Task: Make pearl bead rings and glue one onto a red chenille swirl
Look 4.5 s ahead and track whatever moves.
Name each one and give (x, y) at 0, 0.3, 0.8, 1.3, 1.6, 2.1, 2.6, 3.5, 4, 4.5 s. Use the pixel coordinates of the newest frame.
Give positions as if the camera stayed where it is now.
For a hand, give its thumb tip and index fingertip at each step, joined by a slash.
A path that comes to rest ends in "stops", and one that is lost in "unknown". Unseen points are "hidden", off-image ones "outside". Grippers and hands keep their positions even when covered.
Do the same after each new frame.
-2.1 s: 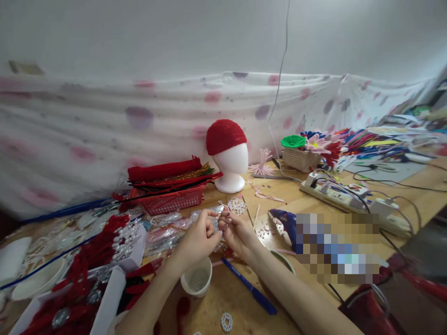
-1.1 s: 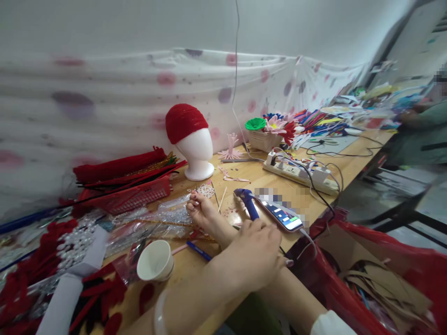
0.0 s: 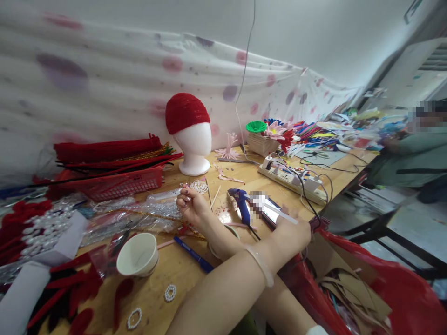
left hand: (307, 239)/(305, 229) (298, 243)/(297, 233) (266, 224)/(264, 211) (270, 226)/(268, 213) (259, 225)/(260, 213) (260, 225)/(262, 218) (287, 231)/(291, 219) (301, 269)/(307, 238) (302, 264)/(299, 228) (292, 237)/(291, 219)

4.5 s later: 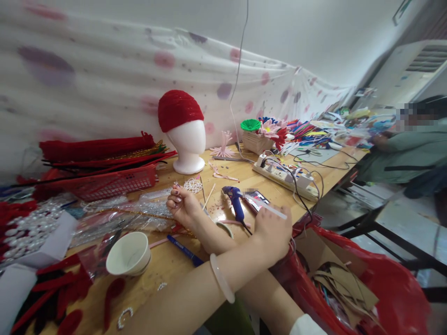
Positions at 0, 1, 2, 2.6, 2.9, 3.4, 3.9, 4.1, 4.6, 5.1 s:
small pearl bead strand on clear thread: (175, 185) hidden (171, 189) (173, 189) (170, 190) (165, 196) (160, 195) stops
left hand: (284, 232)/(283, 215) (186, 222)/(194, 226) (270, 236)/(273, 227) (197, 244)/(208, 244) (148, 215)/(156, 207) (151, 207)/(160, 203) (145, 202)/(149, 200) (144, 201)/(152, 199) (144, 203)/(153, 201) (145, 204)/(156, 200)
right hand: (172, 189)/(178, 188) (178, 182)/(173, 183) (167, 193)/(171, 192) (167, 189)/(173, 190) (167, 189)/(173, 190) (168, 189)/(170, 188) (164, 185)/(167, 184) stops

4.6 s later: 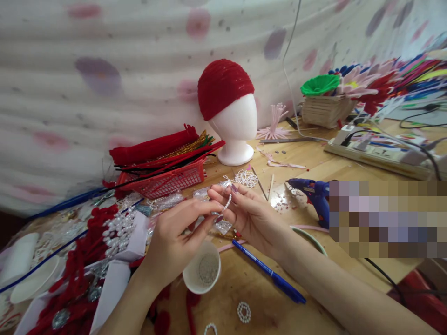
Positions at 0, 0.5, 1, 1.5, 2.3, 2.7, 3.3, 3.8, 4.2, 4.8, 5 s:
small pearl bead strand on clear thread: (228, 202) (228, 203) (229, 203) (229, 204) (229, 204) (229, 203) (235, 189) (227, 193) (224, 195) hidden hidden
left hand: (211, 215)/(222, 214) (211, 215)/(225, 211) (212, 216)/(225, 211) (213, 216)/(229, 208) (212, 216)/(230, 204) (212, 217)/(232, 201) (219, 218)/(227, 190) outside (231, 331)/(238, 321) outside/(246, 324) outside/(243, 325)
right hand: (226, 190)/(233, 190) (226, 191)/(231, 188) (231, 192)/(232, 190) (228, 190)/(233, 189) (228, 189)/(231, 191) (229, 189)/(232, 191) (227, 188)/(240, 196) (225, 192)/(237, 197) (221, 197)/(230, 201) (225, 195)/(225, 204) (224, 194)/(226, 206)

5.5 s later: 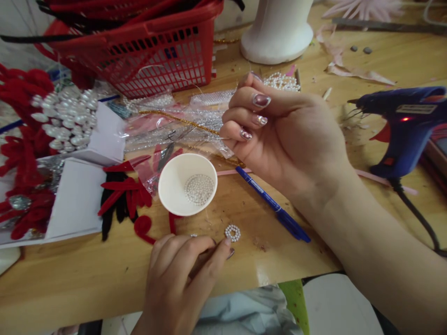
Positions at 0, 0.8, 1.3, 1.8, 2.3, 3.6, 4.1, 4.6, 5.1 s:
small pearl bead strand on clear thread: hidden hidden hidden hidden hidden (247, 100) (251, 104) (267, 53) hidden
left hand: (214, 251)/(230, 244) (212, 249)/(228, 236) (213, 247)/(230, 233) (213, 249)/(231, 233) (214, 248)/(234, 234) unknown
right hand: (260, 64)/(251, 92) (252, 87)/(258, 84) (254, 94)/(265, 81) (250, 91)/(256, 80) (251, 91)/(260, 80) (246, 80)/(261, 70) (248, 71)/(263, 64) (259, 36)/(261, 70) unknown

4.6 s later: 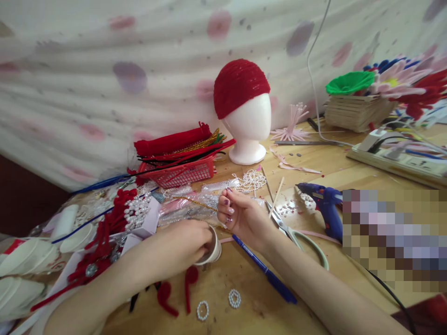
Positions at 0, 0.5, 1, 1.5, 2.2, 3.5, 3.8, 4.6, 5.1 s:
small pearl bead strand on clear thread: (228, 193) (203, 219) (201, 217) (200, 218) (205, 210) (228, 190) (224, 186) (211, 215) (211, 206)
right hand: (224, 190)/(227, 196) (206, 219)/(209, 231) (202, 218)/(203, 233) (203, 217)/(202, 231) (209, 204)/(206, 220) (240, 185)/(240, 187) (230, 186)/(230, 180) (208, 213)/(203, 220) (210, 203)/(212, 208)

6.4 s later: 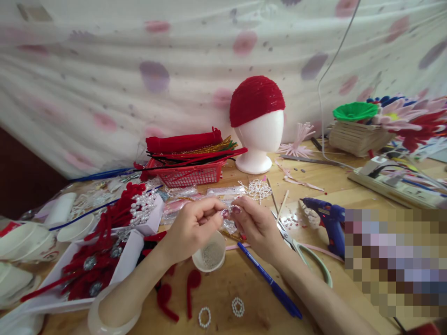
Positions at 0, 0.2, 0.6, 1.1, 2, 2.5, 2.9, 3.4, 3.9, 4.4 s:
left hand: (223, 214)/(226, 221) (222, 214)/(227, 222) (222, 217)/(227, 223) (223, 219)/(222, 227) (220, 221)/(220, 234) (221, 220)/(225, 227) (217, 219)/(220, 233) (217, 221)/(218, 231) (216, 216)/(219, 229) (218, 224)/(223, 225)
right hand: (232, 207)/(237, 225) (236, 199)/(240, 229) (227, 208)/(243, 225) (232, 212)/(234, 225) (233, 213)/(229, 221) (228, 206)/(238, 226) (233, 214)/(230, 220) (227, 207)/(240, 227) stops

